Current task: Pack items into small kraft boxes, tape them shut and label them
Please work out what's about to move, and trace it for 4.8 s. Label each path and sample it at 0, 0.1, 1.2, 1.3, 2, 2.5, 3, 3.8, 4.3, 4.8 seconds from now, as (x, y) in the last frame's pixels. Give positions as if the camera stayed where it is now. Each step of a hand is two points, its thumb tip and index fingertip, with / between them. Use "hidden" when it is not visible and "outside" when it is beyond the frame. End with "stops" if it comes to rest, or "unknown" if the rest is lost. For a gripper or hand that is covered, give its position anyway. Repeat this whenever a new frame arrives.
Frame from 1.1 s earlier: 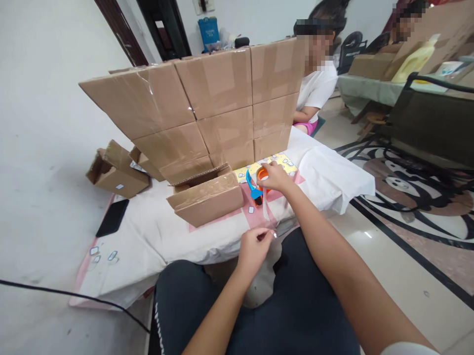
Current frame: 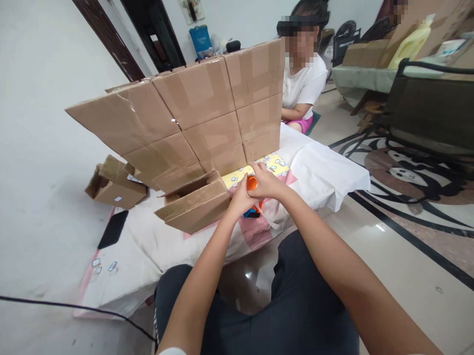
white tape roll with yellow core: (253, 186) (252, 186) (249, 184) (247, 183) (226, 175) (223, 180) (260, 155) (265, 151) (266, 148) (262, 149)
orange and blue tape dispenser: (253, 200) (252, 200) (266, 192) (267, 189) (269, 181) (266, 188) stops
left hand: (264, 197)/(253, 175) (261, 195)/(249, 174) (261, 193)/(238, 176) (260, 192)/(238, 176) (228, 181)/(232, 172) (210, 180)/(233, 177) (236, 189)/(235, 180) (240, 192)/(234, 180) (253, 194)/(249, 185) (262, 197)/(256, 188)
right hand: (250, 189)/(248, 165) (253, 180)/(254, 165) (265, 167)/(273, 176) (269, 165)/(276, 173) (270, 173)/(278, 166) (235, 178)/(229, 180) (274, 150)/(271, 157) (280, 147)/(276, 156) (279, 147)/(276, 156) (272, 150)/(264, 157)

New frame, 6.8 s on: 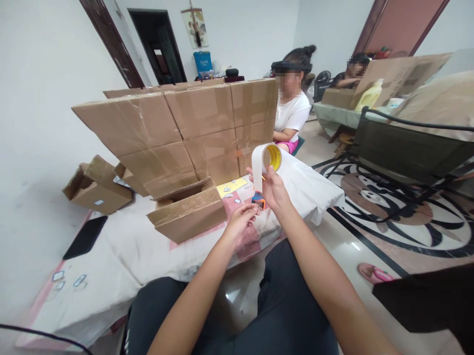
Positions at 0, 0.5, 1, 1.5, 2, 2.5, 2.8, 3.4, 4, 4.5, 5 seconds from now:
white tape roll with yellow core: (268, 159) (269, 159) (274, 161) (274, 160) (273, 161) (263, 166) (241, 178) (219, 186) (217, 185) (212, 186) (209, 189)
left hand: (261, 208)/(259, 208) (259, 208)/(256, 206) (249, 205)/(246, 202) (249, 204)/(246, 202) (249, 207)/(245, 204) (247, 208)/(244, 204) (233, 192)/(224, 182) (213, 186)/(211, 182) (208, 186)/(211, 182) (202, 188)/(205, 182) (196, 188)/(201, 183)
right hand: (268, 165)/(264, 167) (269, 162)/(260, 164) (270, 162)/(258, 164) (271, 162)/(258, 163) (268, 163)/(259, 167) (256, 170)/(257, 175) (235, 192)/(243, 180) (226, 217)/(225, 194) (215, 216)/(217, 221) (221, 210)/(221, 210) (228, 204)/(225, 198)

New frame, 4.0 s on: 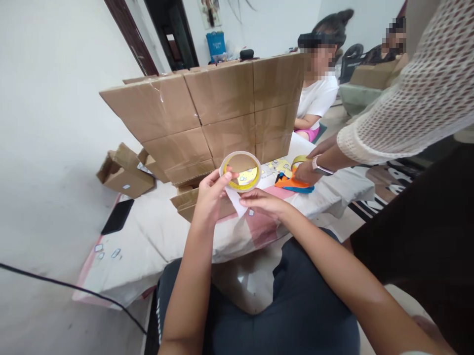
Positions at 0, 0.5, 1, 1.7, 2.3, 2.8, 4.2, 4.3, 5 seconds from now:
white tape roll with yellow core: (240, 172) (235, 173) (232, 176) (237, 188) (239, 189) (242, 190) (258, 170) (258, 170) (254, 180)
left hand: (232, 172)/(233, 168) (226, 173)/(228, 168) (220, 174)/(224, 168) (232, 184)/(234, 173) (234, 184)/(237, 180) (240, 182)/(236, 193) (241, 181)/(236, 173) (242, 182)/(236, 173) (250, 180)/(250, 190)
right hand: (238, 203)/(239, 208) (244, 197)/(242, 197) (252, 191)/(246, 185) (259, 178)/(255, 178) (257, 183)/(257, 189) (258, 178)/(264, 195) (268, 163)/(269, 173) (267, 165)/(266, 173) (254, 181)/(254, 182)

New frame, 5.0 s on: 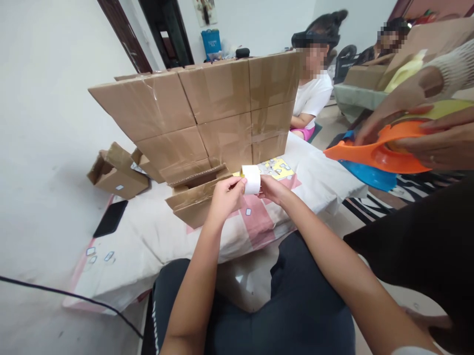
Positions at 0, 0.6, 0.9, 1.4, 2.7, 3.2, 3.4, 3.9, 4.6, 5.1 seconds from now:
white tape roll with yellow core: (251, 179) (254, 176) (254, 176) (257, 172) (256, 174) (261, 166) (259, 167) (261, 171) (254, 174) (254, 173)
left hand: (246, 180)/(247, 190) (247, 190)/(249, 193) (249, 192)/(250, 196) (253, 189)/(249, 192) (258, 195)/(252, 201) (264, 189)/(250, 196) (261, 188)/(248, 195) (250, 198)/(237, 204) (219, 190)/(212, 201) (194, 188)/(190, 201)
right hand: (251, 181)/(251, 182) (255, 184)/(252, 180) (257, 185)/(253, 180) (256, 180)/(257, 178) (258, 173)/(258, 176) (263, 166)/(262, 168) (264, 162)/(263, 166) (269, 163)/(263, 164) (262, 166)/(258, 166) (255, 164)/(261, 167)

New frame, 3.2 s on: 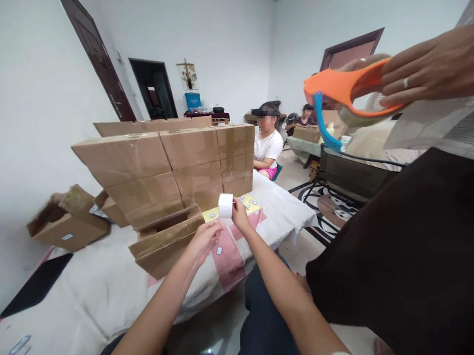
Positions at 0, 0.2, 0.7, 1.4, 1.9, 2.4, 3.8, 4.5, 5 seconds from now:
white tape roll with yellow core: (226, 206) (225, 208) (226, 211) (219, 214) (219, 214) (221, 215) (226, 210) stops
left hand: (226, 228)/(216, 235) (224, 227)/(214, 234) (212, 237)/(202, 244) (184, 233)/(178, 244) (161, 233)/(157, 246) (130, 235)/(132, 243) (131, 239)/(130, 251) (131, 240)/(128, 252) (135, 239)/(131, 251)
right hand: (229, 205)/(228, 207) (230, 202)/(230, 206) (234, 203)/(230, 203) (229, 205)/(226, 205) (222, 204)/(228, 207) (226, 204)/(228, 205) (236, 205)/(232, 197) (234, 205)/(228, 197) (237, 203)/(233, 196)

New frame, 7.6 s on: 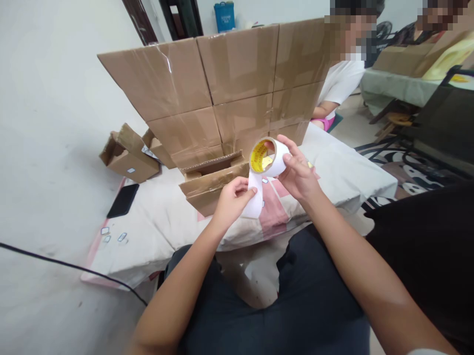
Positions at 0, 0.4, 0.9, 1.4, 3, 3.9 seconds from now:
white tape roll with yellow core: (268, 158) (254, 164) (256, 163) (254, 168) (258, 200) (328, 148)
left hand: (260, 189)/(257, 187) (252, 184)/(247, 183) (246, 181)/(243, 172) (249, 184)/(246, 170) (253, 186)/(254, 165) (254, 187)/(255, 170)
right hand: (285, 152)/(280, 135) (265, 173)/(268, 153) (263, 171)/(271, 155) (253, 181)/(251, 168) (240, 201)/(220, 199) (334, 146)/(335, 148)

